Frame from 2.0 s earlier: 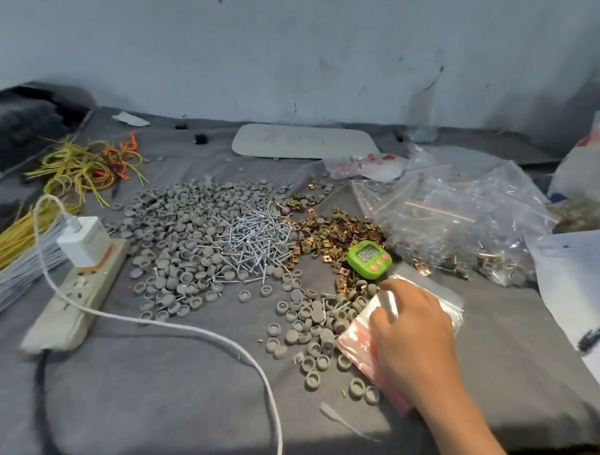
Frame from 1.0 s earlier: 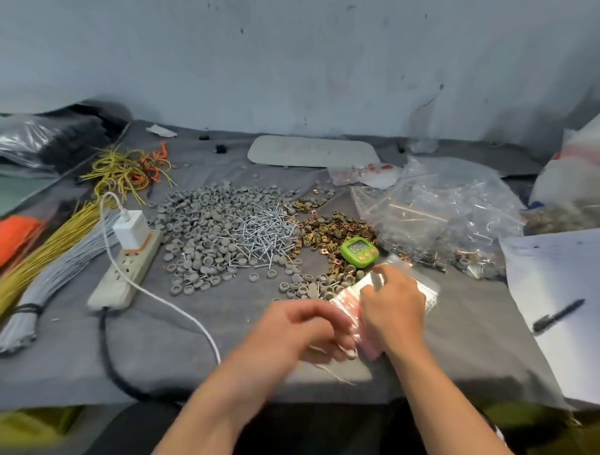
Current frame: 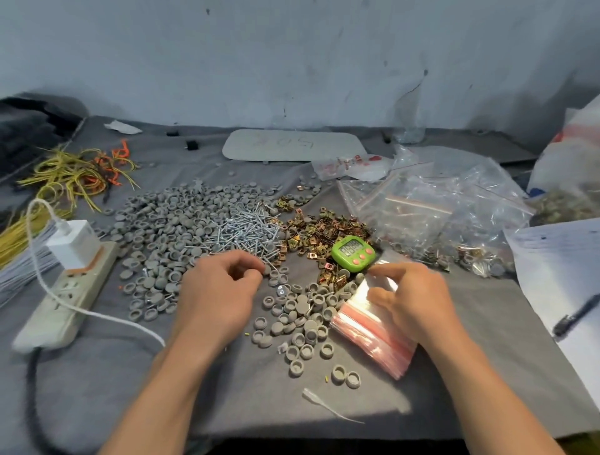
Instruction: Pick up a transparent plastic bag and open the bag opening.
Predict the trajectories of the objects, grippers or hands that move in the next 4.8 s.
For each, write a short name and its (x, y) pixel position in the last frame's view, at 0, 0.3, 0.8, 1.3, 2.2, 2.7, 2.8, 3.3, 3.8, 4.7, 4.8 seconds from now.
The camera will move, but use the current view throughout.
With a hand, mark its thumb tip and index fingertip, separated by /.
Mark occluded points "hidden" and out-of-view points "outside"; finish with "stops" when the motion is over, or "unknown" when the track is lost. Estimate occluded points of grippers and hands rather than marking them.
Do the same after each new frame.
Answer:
small transparent zip bag: (382, 308) (382, 306) (387, 298) (296, 233) (223, 258) (255, 270) (254, 270) (242, 250) (247, 245) (233, 246) (228, 236)
left hand: (253, 270)/(269, 268) (255, 274)/(273, 255) (268, 276)/(284, 276) (302, 252)/(311, 252) (245, 266)/(245, 281) (258, 276)/(245, 295) (261, 269)/(251, 286) (236, 259)/(245, 263) (265, 276)/(259, 286) (281, 289)/(270, 289) (266, 296)/(262, 261)
right hand: (367, 292)/(367, 269) (378, 279)/(382, 295) (422, 268)/(409, 275) (312, 236)/(301, 243) (240, 288)/(232, 284) (262, 278)/(267, 295) (265, 278)/(266, 296) (275, 249)/(275, 267) (271, 293)/(250, 279) (251, 262)/(231, 256) (250, 249)/(229, 245)

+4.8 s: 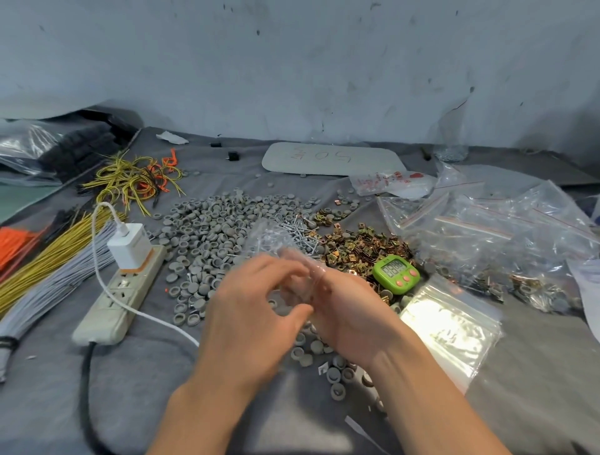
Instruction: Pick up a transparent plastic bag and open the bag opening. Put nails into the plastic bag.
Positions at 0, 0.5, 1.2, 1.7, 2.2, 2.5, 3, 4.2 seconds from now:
small transparent zip bag: (275, 249) (260, 281) (263, 288) (273, 286) (270, 270) (234, 249) (279, 275) (279, 278)
left hand: (310, 313)/(309, 276) (258, 299)/(259, 244) (272, 311)/(263, 259) (283, 313)/(276, 259) (299, 293)/(277, 248) (269, 256)/(235, 223) (290, 290)/(282, 242) (292, 305)/(282, 242)
right hand: (294, 263)/(274, 258) (321, 255)/(314, 257) (300, 269)/(300, 269) (316, 253)/(312, 263) (293, 251)/(287, 247) (324, 280)/(311, 273) (318, 285)/(322, 281) (294, 269)/(288, 268)

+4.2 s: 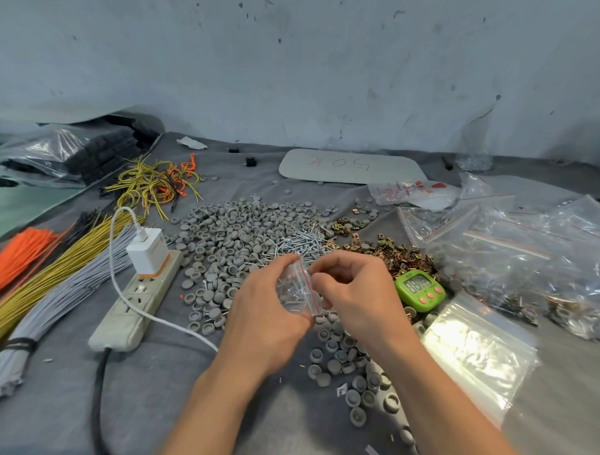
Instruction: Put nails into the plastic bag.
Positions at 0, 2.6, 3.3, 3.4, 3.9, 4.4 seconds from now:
small transparent zip bag: (296, 290) hidden (305, 278) (303, 283) (308, 289) (290, 268)

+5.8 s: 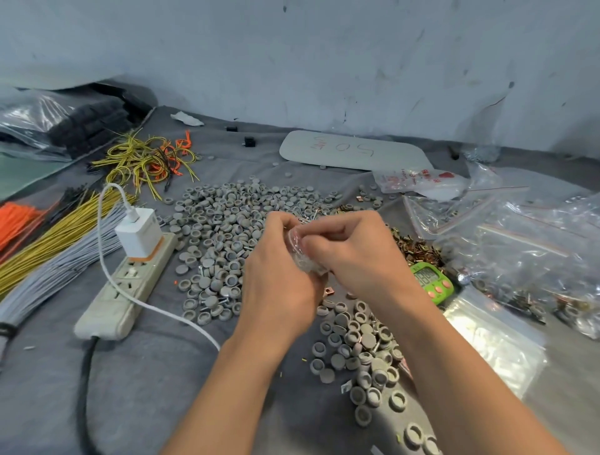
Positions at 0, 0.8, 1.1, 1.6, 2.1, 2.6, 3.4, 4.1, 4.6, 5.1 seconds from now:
small transparent zip bag: (305, 253) (277, 237) (305, 255) (271, 235) (272, 237) (296, 246) (273, 247) (200, 228) (198, 230) (266, 246)
left hand: (323, 267)/(303, 234) (301, 249)/(267, 203) (324, 262)/(311, 227) (298, 244)/(274, 217) (292, 249)/(271, 217) (308, 263)/(296, 224) (282, 270)/(290, 226) (225, 234)/(189, 217) (223, 236)/(190, 204) (280, 262)/(261, 218)
right hand: (304, 243)/(289, 235) (338, 256)/(319, 250) (305, 243)/(288, 237) (314, 263)/(305, 249) (323, 260)/(319, 266) (309, 222)/(308, 212) (262, 260)/(248, 252) (268, 245)/(252, 236) (252, 276)/(245, 269) (283, 233)/(286, 223)

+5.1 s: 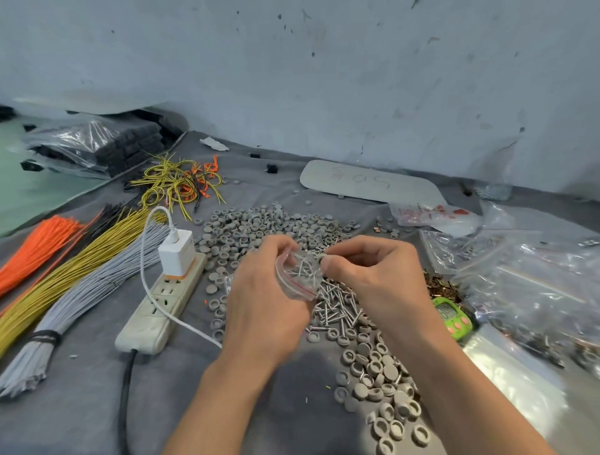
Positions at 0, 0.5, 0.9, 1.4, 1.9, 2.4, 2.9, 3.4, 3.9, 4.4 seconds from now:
small transparent zip bag: (299, 274) (273, 258) (259, 258) (275, 267) (273, 268) (299, 284) (283, 268) (292, 277) (309, 283) (296, 275)
left hand: (310, 290)/(298, 248) (306, 273)/(280, 237) (284, 268)/(258, 233) (296, 280)/(277, 240) (292, 283)/(277, 246) (320, 299)/(306, 264) (308, 283)/(286, 247) (308, 293)/(291, 259) (325, 298)/(312, 266) (315, 285)/(297, 257)
right hand: (318, 263)/(322, 255) (333, 238)/(326, 239) (299, 326)/(292, 330) (316, 316)/(310, 320) (304, 306)/(303, 313) (312, 280)/(298, 273) (322, 329)/(312, 330) (330, 308)/(322, 317) (328, 266)/(322, 266) (340, 330)/(334, 324)

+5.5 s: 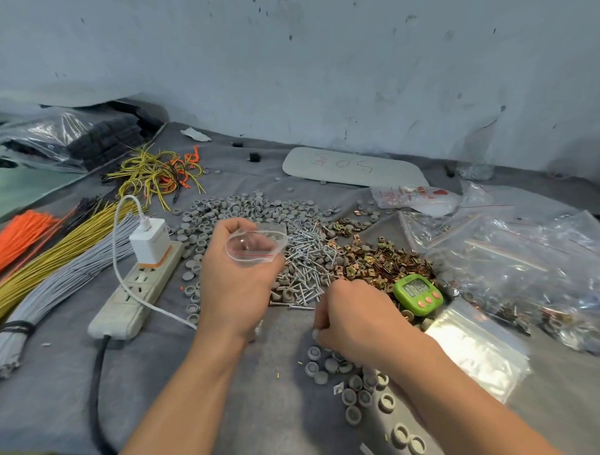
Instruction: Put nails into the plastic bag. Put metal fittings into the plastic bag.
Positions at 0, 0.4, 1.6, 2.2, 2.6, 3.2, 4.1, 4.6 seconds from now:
small transparent zip bag: (255, 250) (270, 276) (257, 269) (255, 286) (292, 266) (260, 241) (296, 282) (280, 291)
grey plastic cap: (317, 334) (338, 254) hidden hidden hidden hidden hidden hidden
left hand: (284, 255)/(260, 232) (277, 245)/(271, 235) (242, 224)/(257, 226) (270, 249)/(269, 244) (310, 289)/(300, 240) (279, 259)/(258, 201) (298, 305)/(281, 228) (349, 287)/(341, 237)
right hand: (318, 328)/(321, 325) (339, 248)/(337, 252) (327, 317)/(333, 313) (325, 328)/(333, 320) (323, 237)/(319, 241) (374, 243)/(357, 242) (378, 287)/(360, 286) (383, 278)/(366, 273)

